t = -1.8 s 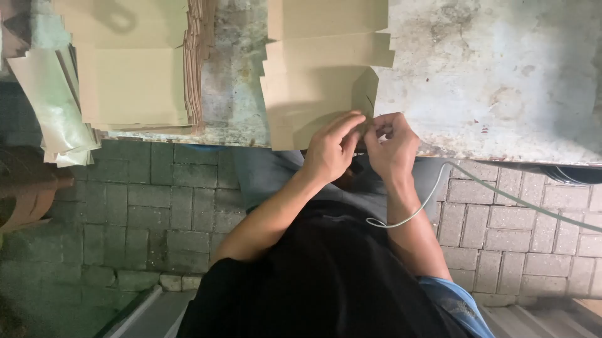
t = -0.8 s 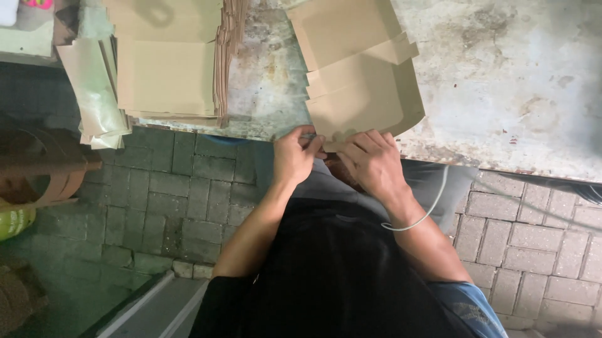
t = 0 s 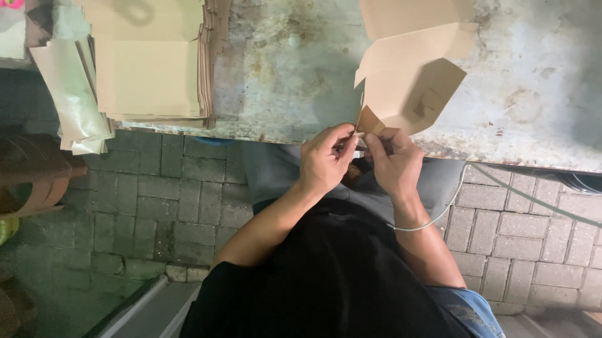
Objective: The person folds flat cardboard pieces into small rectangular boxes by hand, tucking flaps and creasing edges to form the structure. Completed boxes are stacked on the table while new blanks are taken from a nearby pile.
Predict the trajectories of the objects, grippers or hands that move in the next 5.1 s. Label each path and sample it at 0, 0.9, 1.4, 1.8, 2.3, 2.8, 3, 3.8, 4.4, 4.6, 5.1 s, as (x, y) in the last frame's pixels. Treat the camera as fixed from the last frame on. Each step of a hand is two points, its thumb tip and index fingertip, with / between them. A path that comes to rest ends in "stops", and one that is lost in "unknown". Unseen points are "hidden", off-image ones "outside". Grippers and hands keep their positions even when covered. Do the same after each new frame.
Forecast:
brown cardboard box blank: (414, 58) (404, 61) (379, 53) (353, 80) (340, 83) (331, 79) (337, 94) (322, 132) (314, 122) (315, 117) (337, 105)
left hand: (355, 136)/(353, 126) (360, 137)/(354, 131) (356, 135)/(341, 135) (322, 141)/(303, 129) (400, 90)/(370, 102) (376, 102)/(370, 96) (374, 114)/(375, 116) (356, 108)/(357, 120) (307, 112)/(311, 113) (307, 114)/(314, 114) (370, 119)/(390, 112)
right hand: (370, 137)/(375, 142) (363, 141)/(358, 132) (362, 157)/(364, 118) (385, 122)/(419, 93) (384, 140)/(374, 116) (387, 114)/(385, 122) (385, 113)/(384, 123) (385, 120)/(388, 124) (387, 124)/(384, 125) (377, 122)/(378, 121) (368, 124)/(374, 118)

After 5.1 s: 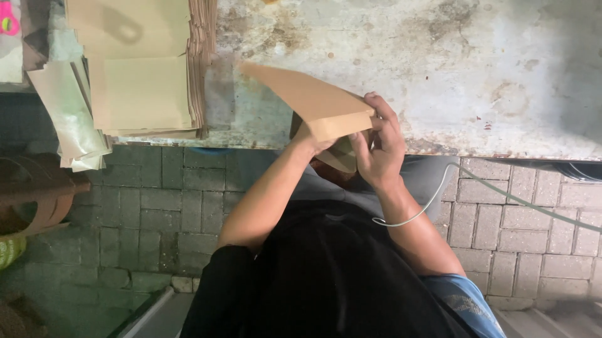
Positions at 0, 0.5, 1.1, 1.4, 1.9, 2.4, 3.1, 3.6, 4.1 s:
brown cardboard box blank: (322, 111) (359, 88) (449, 125) (446, 111) (429, 122) (406, 137) (404, 157) (411, 127) (382, 131)
left hand: (354, 122)/(373, 115) (312, 103)/(295, 90) (371, 143)/(380, 136) (380, 134)/(382, 134) (343, 133)/(339, 133) (348, 131)/(343, 138) (353, 141)/(348, 138) (345, 144)/(354, 114) (341, 129)/(340, 118)
right hand: (353, 128)/(359, 122) (403, 106)/(405, 91) (398, 104)/(378, 128) (385, 118)/(390, 113) (391, 124)/(388, 124) (362, 144)/(362, 136) (370, 139)/(373, 130) (384, 135)/(393, 123) (387, 144)/(402, 128)

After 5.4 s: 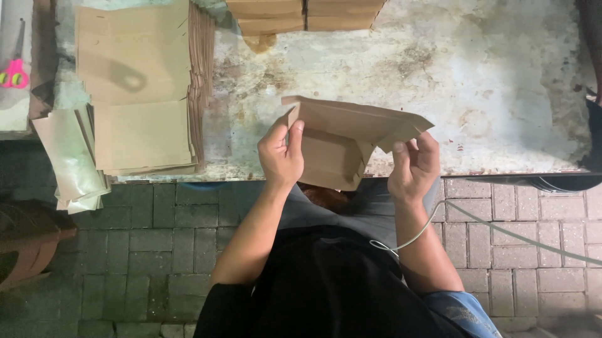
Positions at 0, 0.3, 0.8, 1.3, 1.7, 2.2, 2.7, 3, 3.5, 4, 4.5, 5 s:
brown cardboard box blank: (343, 136) (336, 117) (344, 107) (319, 116) (313, 124) (315, 129) (314, 128) (314, 127) (315, 129) (346, 130) (382, 128) (377, 130)
left hand: (299, 121)/(298, 106) (375, 162)/(357, 142) (360, 155)/(353, 150) (374, 127)/(361, 128) (352, 134)/(356, 136) (351, 144)/(354, 146) (356, 145)/(355, 145) (354, 138)/(351, 139) (363, 140)/(354, 148) (308, 110)/(281, 92) (360, 143)/(357, 136) (357, 144)/(356, 142)
right hand: (401, 147)/(413, 132) (368, 143)/(392, 122) (390, 98)/(395, 89) (371, 132)/(372, 132) (363, 137)/(365, 138) (361, 140)/(365, 142) (360, 143)/(362, 145) (354, 154)/(353, 137) (349, 152)/(358, 150) (397, 123)/(404, 121) (348, 150)/(366, 131) (359, 142)/(364, 149)

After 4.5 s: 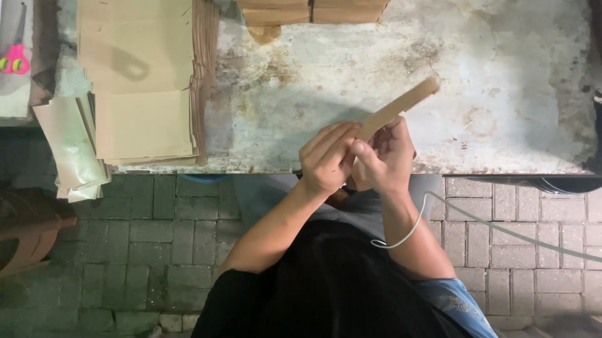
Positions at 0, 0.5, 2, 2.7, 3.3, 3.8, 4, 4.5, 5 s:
brown cardboard box blank: (388, 122) (383, 123) (382, 120) (341, 105) (340, 102) (337, 100) (352, 112) (413, 8) outside
left hand: (365, 136)/(363, 129) (363, 137)/(361, 135) (353, 154)/(360, 127) (296, 120)/(295, 105) (317, 138)/(325, 128) (323, 139)/(323, 137) (356, 154)/(335, 151) (386, 55)/(405, 43) outside
right hand: (353, 143)/(371, 125) (363, 136)/(368, 143) (360, 142)/(359, 143) (365, 167)/(416, 122) (335, 149)/(345, 118) (356, 133)/(365, 106) (375, 122)/(375, 104) (402, 135)/(402, 91) (383, 145)/(374, 136)

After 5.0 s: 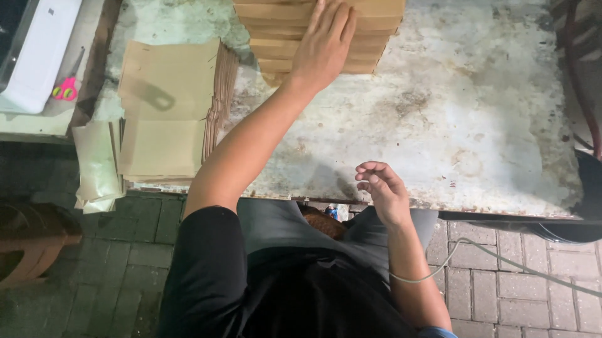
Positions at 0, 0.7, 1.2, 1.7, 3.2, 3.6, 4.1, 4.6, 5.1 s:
brown cardboard box blank: (167, 108) (161, 107) (145, 107) (326, 148) (295, 137) (275, 139) (289, 131) (324, 129) (322, 129)
left hand: (339, 33)/(352, 9) (215, 89)/(201, 94) (166, 72)/(174, 81) (290, 181)/(291, 179) (315, 191)/(317, 186) (326, 201)/(324, 188) (333, 189)/(340, 182) (301, 184)/(297, 189) (304, 180)/(304, 185)
right hand: (372, 177)/(365, 168) (363, 172)/(361, 168) (362, 176)/(360, 170) (426, 152)/(397, 137) (329, 195)/(332, 198) (332, 196)/(332, 198) (340, 188)/(342, 188) (373, 167)/(386, 157) (321, 207)/(324, 207)

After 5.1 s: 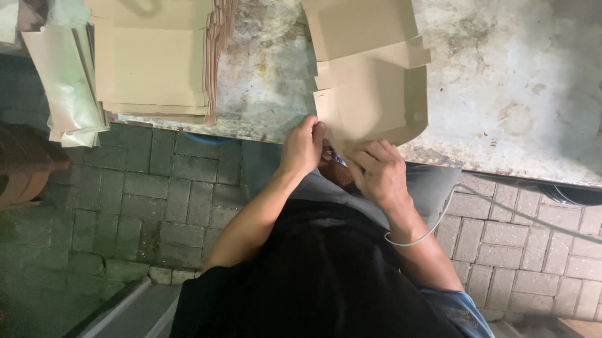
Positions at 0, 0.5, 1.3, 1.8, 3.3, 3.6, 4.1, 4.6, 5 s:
brown cardboard box blank: (367, 61) (419, 64) (403, 64) (388, 38) (389, 73) (370, 71) (350, 102) (343, 123) (333, 132)
left hand: (329, 126)/(326, 131) (354, 140)/(355, 133) (360, 142)/(361, 138) (367, 147)/(358, 142) (359, 120)/(341, 102) (425, 107)/(403, 94) (394, 114)/(399, 115) (396, 123)/(397, 124) (384, 122)/(383, 123)
right hand: (345, 159)/(349, 159) (361, 146)/(363, 144) (361, 148)/(360, 137) (369, 135)/(369, 126) (412, 136)/(434, 109) (390, 141)/(407, 116) (407, 120)/(407, 127) (403, 118)/(405, 125) (400, 129)/(396, 130)

